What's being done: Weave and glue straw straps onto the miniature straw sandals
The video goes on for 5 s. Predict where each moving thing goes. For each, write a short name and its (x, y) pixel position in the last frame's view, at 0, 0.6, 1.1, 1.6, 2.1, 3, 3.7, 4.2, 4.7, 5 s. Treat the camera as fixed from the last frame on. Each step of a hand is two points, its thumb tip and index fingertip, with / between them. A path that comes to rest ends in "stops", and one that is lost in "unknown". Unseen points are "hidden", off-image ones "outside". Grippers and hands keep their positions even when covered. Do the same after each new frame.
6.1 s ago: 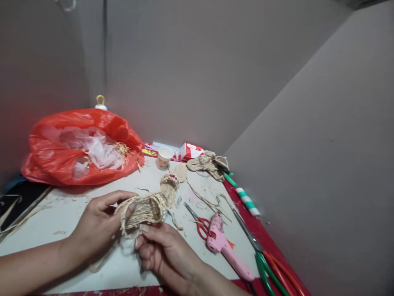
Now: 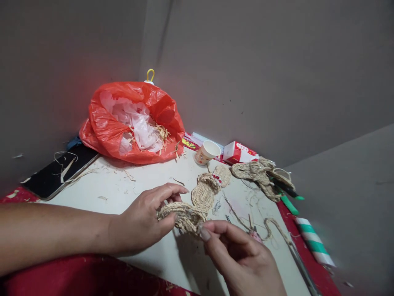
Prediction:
miniature straw sandal with white pearl beads: (183, 218) (180, 217) (180, 217) (185, 221) (185, 217) (193, 229) (190, 233) (189, 233) (196, 235) (207, 234)
left hand: (171, 213)/(188, 193) (172, 217)/(185, 210) (177, 218)/(183, 213) (173, 213)/(180, 213) (179, 214)/(184, 208) (182, 211)/(189, 213) (181, 212)/(187, 212) (181, 213)/(189, 214) (172, 199)/(195, 185) (197, 233)/(187, 225)
right hand: (200, 227)/(199, 233) (195, 214)/(197, 228) (187, 214)/(186, 220) (202, 218)/(189, 211) (193, 216)/(185, 209) (192, 218)/(183, 220) (184, 214)/(183, 220) (184, 217)/(177, 207) (202, 213)/(194, 219) (218, 219)/(211, 220)

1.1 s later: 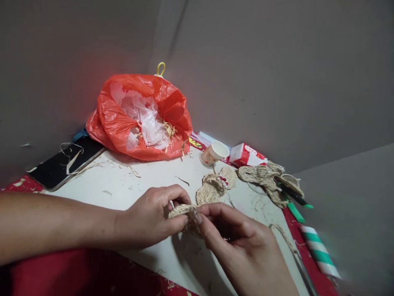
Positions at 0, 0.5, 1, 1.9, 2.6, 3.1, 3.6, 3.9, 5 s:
miniature straw sandal with white pearl beads: (188, 218) (193, 222) (192, 217) (200, 231) (197, 234) (195, 235) (205, 237) (218, 238) (223, 273)
left hand: (184, 218)/(190, 213) (180, 212)/(186, 213) (185, 214)/(191, 208) (190, 211)/(198, 214) (188, 213)/(196, 213) (189, 213)/(198, 215) (181, 199)/(207, 186) (209, 237)/(197, 227) (213, 238)/(201, 229)
right hand: (196, 216)/(193, 222) (213, 221)/(198, 213) (199, 217)/(192, 209) (199, 219)/(190, 220) (190, 214)/(190, 221) (191, 217)/(183, 206) (211, 215)/(202, 220) (228, 223)/(221, 223) (243, 240)/(229, 231)

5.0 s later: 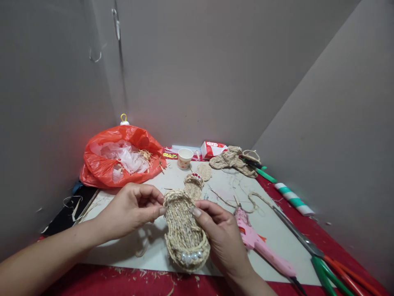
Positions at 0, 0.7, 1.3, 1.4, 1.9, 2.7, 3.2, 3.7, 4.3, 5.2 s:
miniature straw sandal with white pearl beads: (184, 231) (184, 222) (182, 222) (182, 222) (181, 223) (177, 221) (166, 202) (176, 218) (177, 224) (187, 228)
left hand: (169, 211)/(164, 210) (170, 205)/(166, 202) (170, 205)/(164, 202) (169, 205)/(163, 203) (168, 204)/(164, 204) (167, 203)/(161, 201) (157, 185)/(152, 185) (165, 205)/(163, 204) (166, 207)/(163, 208) (154, 185)/(163, 176)
right hand: (192, 208)/(190, 208) (195, 206)/(192, 206) (196, 210)/(193, 206) (196, 211)/(194, 207) (195, 212)/(193, 208) (192, 215)/(189, 206) (218, 199)/(211, 199) (192, 210)/(188, 206) (194, 211)/(189, 203) (196, 209)/(197, 198)

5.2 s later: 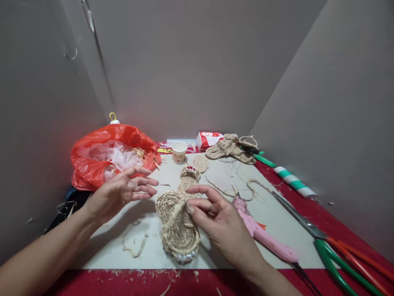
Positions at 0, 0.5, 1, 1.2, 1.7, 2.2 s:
miniature straw sandal with white pearl beads: (178, 226) (172, 248) (173, 247) (173, 245) stops
left hand: (140, 185)/(151, 174) (173, 233)/(169, 217) (172, 232)/(168, 227) (172, 232)/(167, 227) stops
right hand: (186, 206)/(188, 193) (172, 229)/(168, 216) (174, 231)/(170, 216) (172, 229)/(169, 216) (172, 227)/(171, 222) (175, 227)/(172, 230)

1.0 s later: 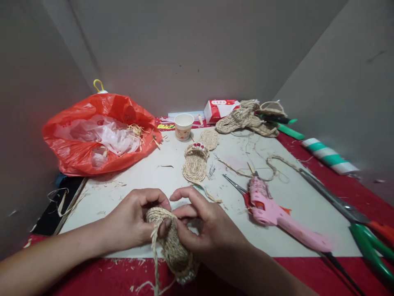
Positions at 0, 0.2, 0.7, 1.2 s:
right hand: (177, 223)/(171, 207) (174, 221)/(169, 207) (174, 223)/(172, 216) (177, 219)/(174, 223)

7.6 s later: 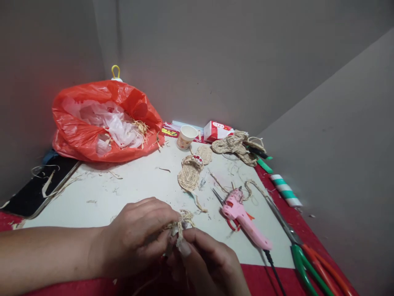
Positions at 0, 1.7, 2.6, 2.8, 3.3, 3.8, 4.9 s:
miniature straw sandal with white pearl beads: (179, 229) (181, 226) (178, 230) (179, 229) (177, 226) (173, 226) (189, 194)
left hand: (170, 232)/(180, 228) (170, 214)/(176, 203) (169, 221)/(178, 210) (171, 221)/(177, 210) (169, 217)/(173, 212) (172, 215)/(172, 216) (185, 218)/(187, 193)
right hand: (178, 234)/(170, 259) (211, 227)/(206, 204) (186, 223)/(178, 212) (187, 220)/(179, 211) (187, 221)/(177, 211) (183, 223)/(172, 216) (195, 207)/(186, 203)

